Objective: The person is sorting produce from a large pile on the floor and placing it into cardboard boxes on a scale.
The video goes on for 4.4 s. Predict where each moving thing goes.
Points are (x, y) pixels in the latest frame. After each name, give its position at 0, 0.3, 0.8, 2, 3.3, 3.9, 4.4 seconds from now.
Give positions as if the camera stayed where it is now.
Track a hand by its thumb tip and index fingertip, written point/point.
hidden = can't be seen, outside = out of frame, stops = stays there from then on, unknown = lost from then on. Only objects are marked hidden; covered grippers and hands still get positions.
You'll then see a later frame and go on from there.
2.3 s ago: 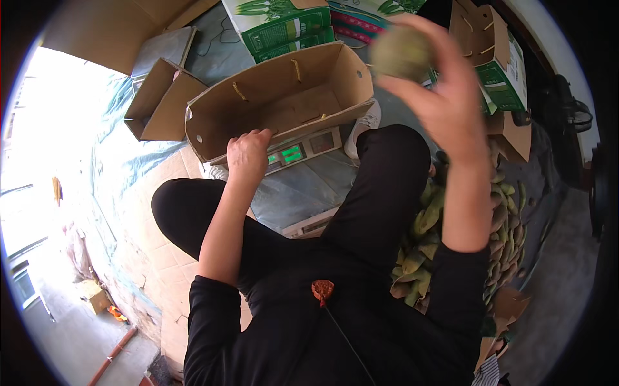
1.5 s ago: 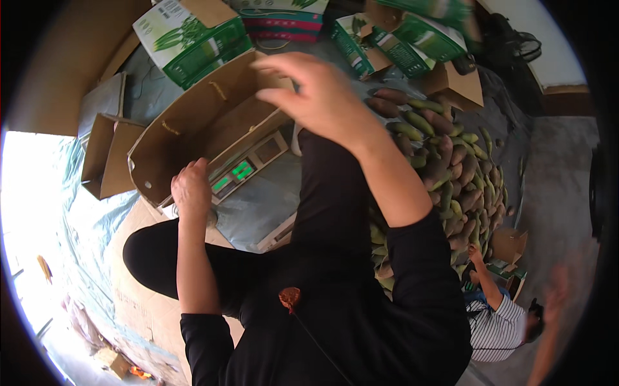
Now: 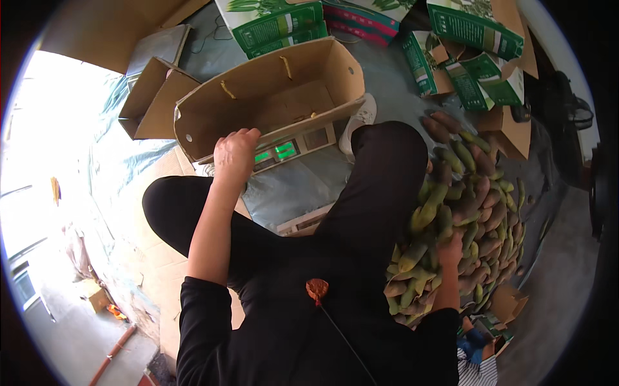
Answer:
green printed cardboard box with yellow handles: (269, 99) (270, 107) (259, 112) (277, 100) (267, 101) (266, 101) (271, 99)
green radish: (445, 222) (481, 174) (330, 84) (298, 95) stops
dark green radish: hidden hidden hidden hidden (433, 232) (388, 68) (249, 117)
left hand: (248, 143)/(256, 137) (254, 153)/(258, 152) (256, 158)/(261, 153) (246, 138)/(249, 129) (251, 149)/(256, 145) (253, 149)/(258, 145) (247, 143)/(250, 144)
right hand: (441, 247)/(451, 231) (479, 183)/(494, 168) (317, 102)/(315, 58) (449, 235)/(453, 239) (423, 248)/(436, 243) (407, 105)/(411, 57) (231, 113)/(227, 95)

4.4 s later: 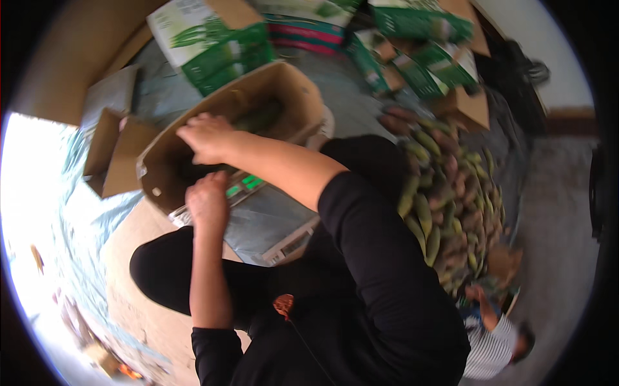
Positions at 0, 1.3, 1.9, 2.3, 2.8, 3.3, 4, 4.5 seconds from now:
long green radish with pale tip: hidden (441, 201) (436, 121) (292, 92) (281, 116) (271, 139) stops
long green radish: (408, 196) (408, 196) (408, 196) (408, 196) (408, 196) (404, 195) (408, 165) (281, 90)
left hand: (217, 185)/(220, 185) (221, 185)/(222, 180) (219, 183)/(221, 178) (214, 183)/(216, 182) (220, 182)/(220, 172) (223, 185)/(221, 180) (224, 189)/(227, 184) (223, 187)/(227, 182)
right hand: (195, 157)/(187, 138) (418, 211)/(425, 195) (458, 134)/(472, 120) (345, 82)/(350, 66) (423, 185)/(426, 185) (401, 202)/(412, 199) (410, 185)/(409, 179) (334, 118)/(317, 78)

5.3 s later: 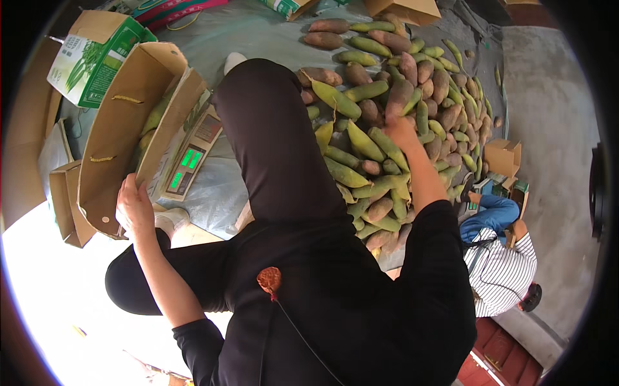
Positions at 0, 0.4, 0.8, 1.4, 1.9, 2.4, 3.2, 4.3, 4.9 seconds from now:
curved green radish: (381, 186) (381, 186) (374, 189) (381, 105) (150, 33) (151, 120) stops
green radish with thin root: hidden hidden hidden hidden hidden hidden (396, 179) (353, 41) (135, 130)
left hand: (141, 185)/(136, 175) (139, 185)/(134, 176) (145, 188)/(139, 178) (145, 184)/(143, 180) (146, 185)/(146, 183) (140, 186)/(135, 177) (138, 185)/(134, 177) (144, 182)/(142, 179) (144, 183)/(140, 177)
right hand: (384, 129)/(387, 122) (393, 180)/(401, 184) (396, 174)/(403, 183) (390, 106)/(400, 91) (131, 60)/(126, 9) (210, 32)/(212, 14) (366, 178)/(372, 180) (400, 45)/(398, 40) (219, 17)/(217, 13)

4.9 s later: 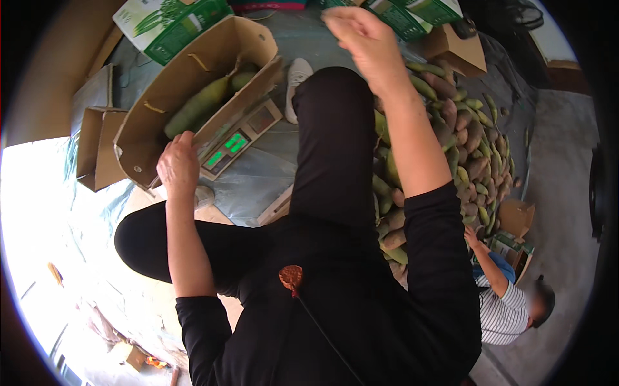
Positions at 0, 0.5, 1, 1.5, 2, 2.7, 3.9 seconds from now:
tapered green radish: (397, 171) (397, 171) (373, 164) (386, 159) (402, 91) (396, 172) hidden
left hand: (193, 147)/(190, 140) (188, 149)/(185, 138) (186, 153)/(182, 144) (195, 139)/(185, 123) (185, 139)/(173, 128) (145, 144)/(126, 135) (141, 163)/(142, 159)
right hand: (333, 21)/(328, 17) (396, 164)/(396, 167) (362, 156)/(369, 161) (364, 160)/(370, 151) (397, 96)/(411, 82) (390, 143)/(393, 135) (257, 39)/(257, 37)

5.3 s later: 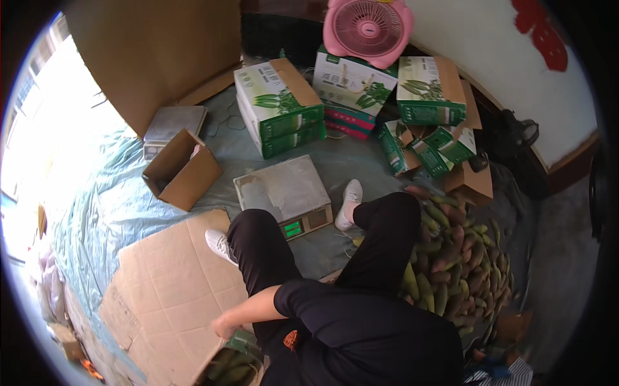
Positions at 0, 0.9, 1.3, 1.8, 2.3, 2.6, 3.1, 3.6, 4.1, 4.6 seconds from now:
green printed cardboard box with raised lid flap: (431, 91) (431, 91) (431, 91) (431, 91) (435, 93) (431, 95) (442, 111) (401, 104) (272, 173) (276, 169)
left hand: (140, 330)/(143, 335) (242, 327)/(237, 324) (237, 321)/(233, 318) (226, 300)/(222, 297) (210, 277)/(209, 275) (207, 281)/(204, 279) (187, 249)/(187, 246) (248, 180)/(246, 162) (277, 214)/(275, 208) (280, 207)/(278, 208)
right hand: (230, 317)/(225, 319) (338, 159)/(331, 156) (387, 159)/(382, 155) (439, 137)/(437, 134) (468, 102)/(478, 104) (453, 102)/(455, 104) (484, 112)/(479, 109) (456, 147)/(457, 148) (349, 191)/(352, 192) (381, 169)/(378, 160)

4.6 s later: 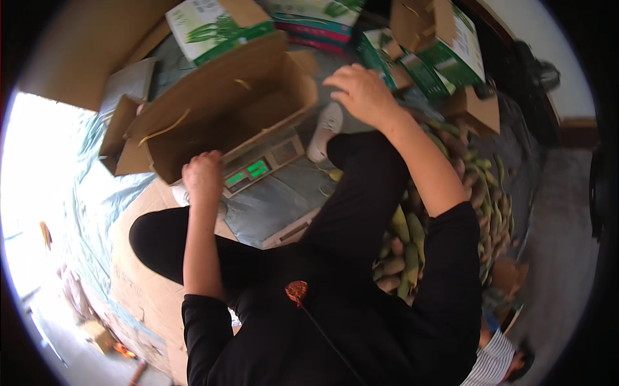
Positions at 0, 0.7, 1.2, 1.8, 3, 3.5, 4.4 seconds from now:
tapered green radish: hidden (395, 218) (395, 213) (427, 122) (255, 123) stops
pointed green radish: hidden (393, 179) (393, 179) hidden hidden (394, 179) (414, 145)
left hand: (217, 162)/(216, 164) (209, 160)/(205, 151) (217, 163)/(217, 158) (224, 167)/(221, 164) (214, 169)/(213, 163) (220, 166)/(217, 158) (221, 167)/(220, 166)
right hand: (335, 96)/(330, 85) (398, 207)/(404, 200) (393, 223)/(401, 212) (431, 132)/(440, 110) (323, 76)/(317, 58) (391, 198)/(395, 199) (415, 147)/(423, 135)

